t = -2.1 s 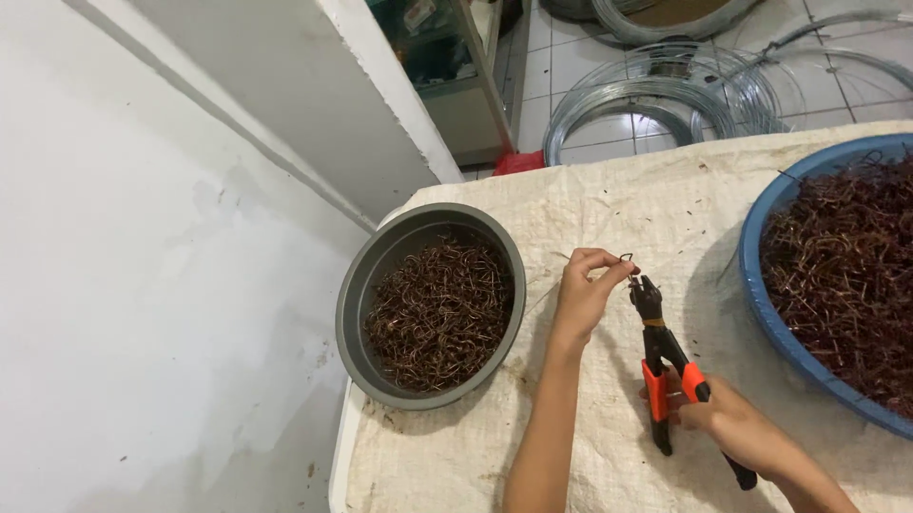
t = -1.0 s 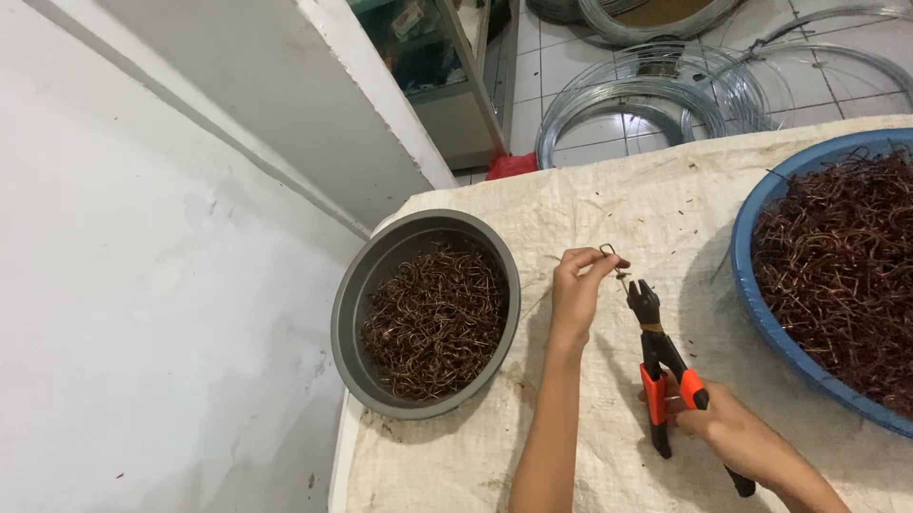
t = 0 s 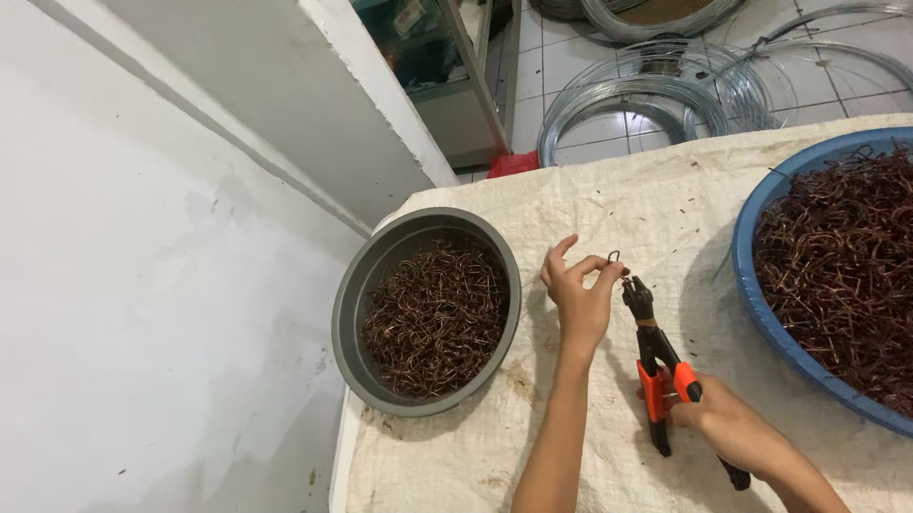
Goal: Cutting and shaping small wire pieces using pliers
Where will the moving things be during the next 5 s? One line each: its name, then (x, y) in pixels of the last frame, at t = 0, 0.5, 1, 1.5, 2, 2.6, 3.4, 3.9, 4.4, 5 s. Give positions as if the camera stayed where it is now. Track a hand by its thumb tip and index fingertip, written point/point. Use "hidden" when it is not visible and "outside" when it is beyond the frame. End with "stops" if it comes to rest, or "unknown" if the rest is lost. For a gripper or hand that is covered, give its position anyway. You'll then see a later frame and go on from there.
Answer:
black and orange cutting pliers: (660, 359) (661, 360) (658, 361) (645, 353) (608, 338) (577, 350) stops
gray basin of wire pieces: (427, 311) (427, 311) (427, 311) (427, 311) (427, 311) (427, 307) (424, 284) (434, 285) (419, 290) (435, 285)
hooked rusty wire piece: (621, 266) (630, 270) (621, 273) (597, 262) (580, 286) stops
left hand: (619, 265)/(618, 277) (625, 264)/(626, 280) (618, 267)/(623, 281) (598, 267)/(600, 259) (539, 343)/(556, 332) (528, 319)/(509, 319) (497, 275)/(498, 277) (531, 283)/(514, 280) (521, 308)/(521, 294) (389, 435)/(380, 400)
right hand: (674, 417)/(633, 392) (653, 409)/(660, 404) (650, 405)/(638, 388) (641, 397)/(625, 386) (606, 374)/(590, 359) (576, 386)/(559, 372) (575, 392)/(556, 377) (580, 380)/(559, 376) (588, 339)/(592, 307) (470, 362)/(478, 377)

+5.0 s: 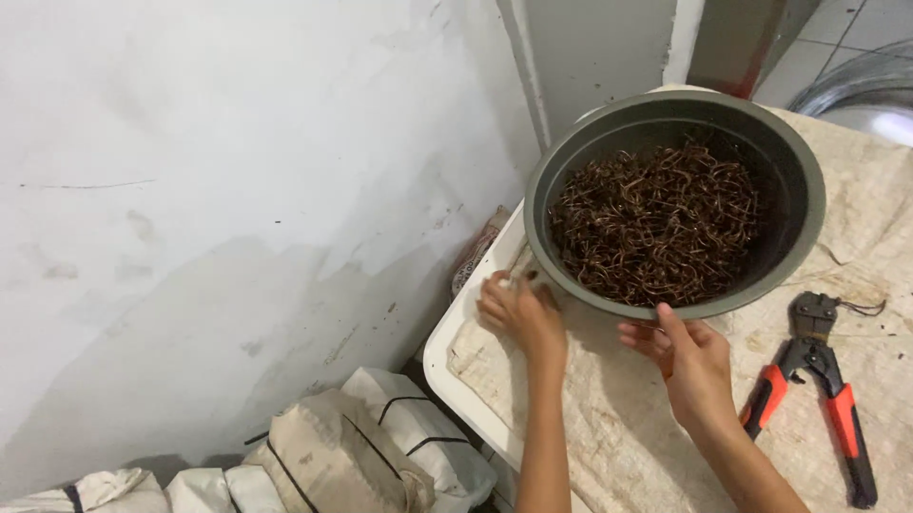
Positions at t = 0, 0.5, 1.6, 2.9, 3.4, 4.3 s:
black and orange cutting pliers: (809, 376) (809, 376) (809, 376) (829, 381) (858, 409) (886, 428)
gray basin of wire pieces: (673, 205) (670, 202) (697, 184) stops
hooked rusty wire piece: (862, 308) (862, 308) (862, 308) (862, 308) (905, 301) (886, 304)
left hand: (521, 321)/(529, 286) (607, 383)/(613, 372) (637, 344)/(631, 348) (848, 314)/(900, 288) (871, 277)/outside (888, 293)/(895, 278)
right hand: (663, 307)/(661, 325) (662, 302)/(661, 343) (759, 263)/(761, 275) (854, 377)/(871, 385) (877, 429)/(910, 426) outside

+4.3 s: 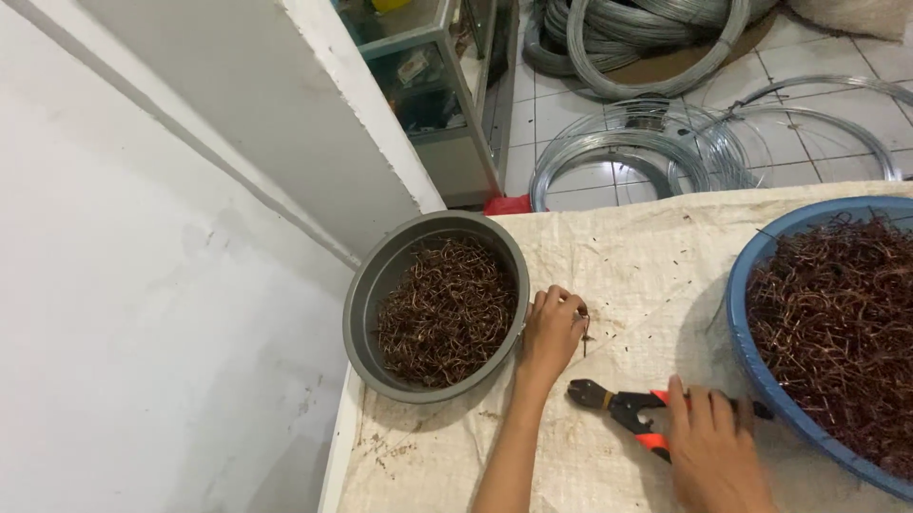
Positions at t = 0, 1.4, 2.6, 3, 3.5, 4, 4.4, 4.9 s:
black and orange cutting pliers: (645, 413) (663, 396) (659, 404) (651, 407) (652, 406) (654, 403) stops
hooked rusty wire piece: (585, 331) (609, 319) (598, 322) (591, 324) (594, 322) (598, 315) (601, 317) (618, 323)
left hand: (584, 322)/(581, 310) (606, 307)/(599, 303) (591, 307)/(584, 310) (589, 311)/(580, 315) (591, 308)/(587, 316) (602, 309)/(597, 320) (599, 305)/(594, 318) (620, 312)/(612, 317)
right hand: (677, 435)/(676, 383) (663, 434)/(643, 410) (670, 463)/(658, 446) (660, 463)/(646, 447) (660, 462)/(650, 446) (666, 460)/(649, 441) (667, 447)/(640, 425) (652, 453)/(639, 433)

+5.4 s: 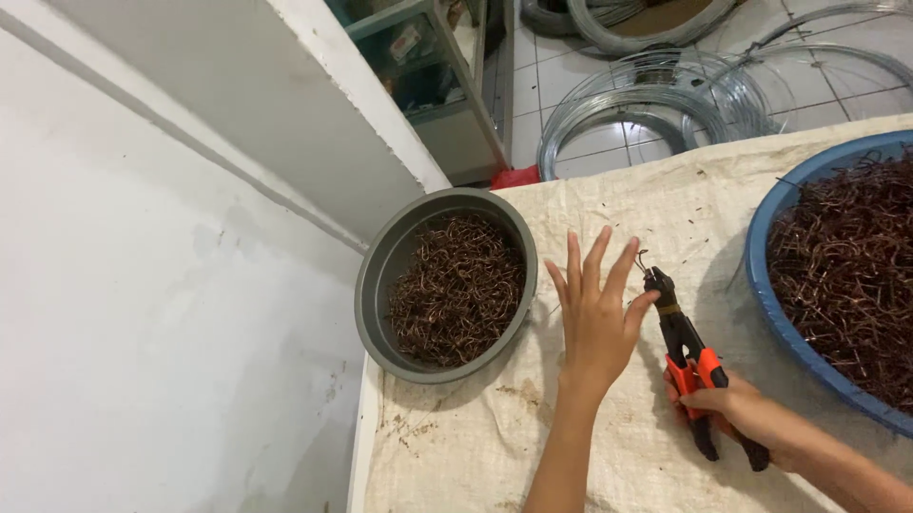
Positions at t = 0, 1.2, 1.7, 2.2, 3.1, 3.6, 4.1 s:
black and orange cutting pliers: (686, 351) (681, 339) (677, 342) (681, 346) (732, 361) (733, 359) (690, 360)
hooked rusty wire piece: (642, 262) hidden hidden (691, 353) (691, 353) (662, 310) (627, 275)
left hand: (657, 291)/(637, 242) (637, 286)/(618, 283) (686, 313)/(668, 326) (689, 314)/(672, 318) (682, 354)/(668, 348) (653, 326)/(658, 324) (633, 298)/(629, 299)
right hand: (683, 398)/(662, 373) (670, 356)/(680, 384) (670, 368)/(675, 366) (665, 396)/(686, 391) (728, 420)/(717, 413) (727, 423)/(723, 421) (692, 420)/(677, 415)

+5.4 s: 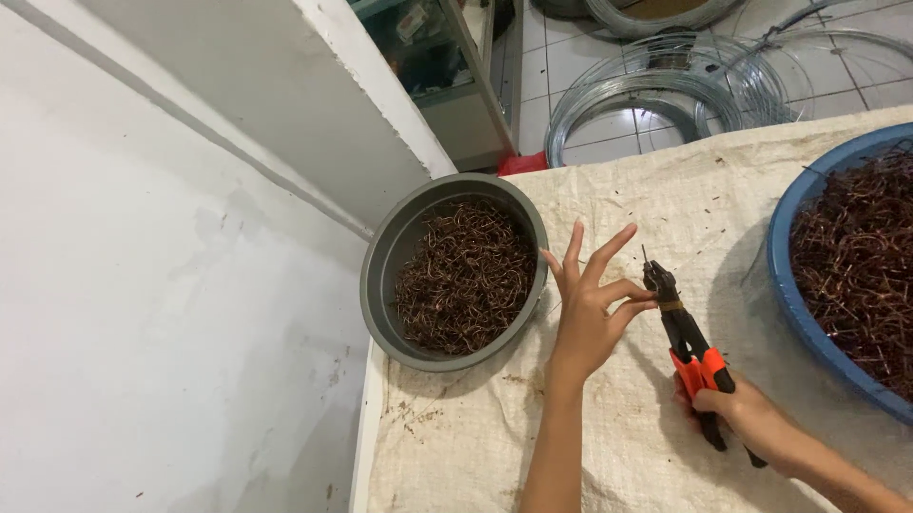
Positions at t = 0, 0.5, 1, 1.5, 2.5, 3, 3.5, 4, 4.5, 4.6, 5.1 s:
black and orange cutting pliers: (689, 346) (677, 354) (684, 360) (671, 348) (671, 355) (660, 327) (652, 317) (629, 326) (640, 320) (638, 321) (660, 320)
hooked rusty wire piece: (646, 266) (626, 283) (633, 289) (640, 273) hidden hidden hidden hidden hidden hidden hidden
looped rusty wire piece: hidden hidden hidden hidden hidden hidden hidden hidden hidden (462, 238) (550, 280)
left hand: (654, 298)/(655, 304) (645, 309)/(639, 310) (639, 307)/(638, 303) (626, 281)/(624, 276) (675, 248)/(674, 223) (466, 282)/(458, 268) (464, 263)/(454, 251) (467, 259)/(467, 254) (466, 243)/(459, 237) (459, 236)/(457, 237) (543, 253)/(541, 253)
right hand: (692, 401)/(671, 374) (663, 392)/(683, 411) (673, 397)/(694, 409) (673, 392)/(631, 380) (678, 404)/(630, 381) (681, 384)/(659, 343) (673, 372)/(655, 351) (660, 373)/(638, 356) (666, 375)/(650, 360) (664, 375)/(645, 356) (680, 379)/(677, 369)

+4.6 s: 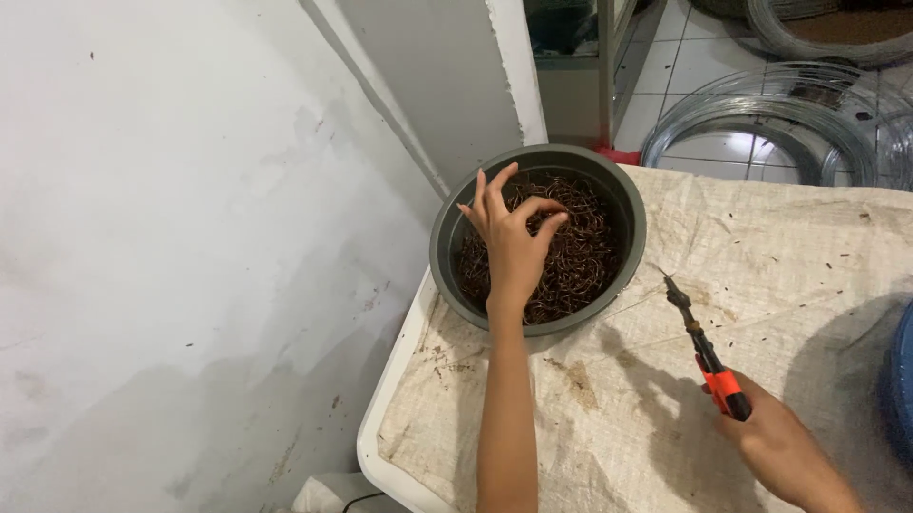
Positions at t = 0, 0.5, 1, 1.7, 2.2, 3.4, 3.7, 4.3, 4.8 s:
black and orange cutting pliers: (710, 359) (735, 366) (733, 373) (721, 361) (741, 372) (766, 413) (775, 408) (755, 420) (747, 425)
looped rusty wire piece: (568, 217) (656, 288) (699, 306) (695, 301) (725, 298) (754, 315) (748, 327) (722, 319) (713, 332)
left hand: (565, 214)/(562, 214) (661, 258)/(654, 258) (710, 275)/(699, 278) (711, 267)/(702, 273) (723, 305)/(726, 289) (738, 332)/(724, 335) (733, 329)/(721, 337) (756, 333)/(739, 282) (727, 347)/(743, 319)
right hand: (721, 422)/(703, 396) (735, 431)/(735, 421) (740, 428)/(721, 405) (722, 403)/(716, 396) (721, 423)/(713, 418) (757, 460)/(761, 417) (759, 460)/(795, 410) (741, 461)/(735, 423) (734, 464)/(729, 447)

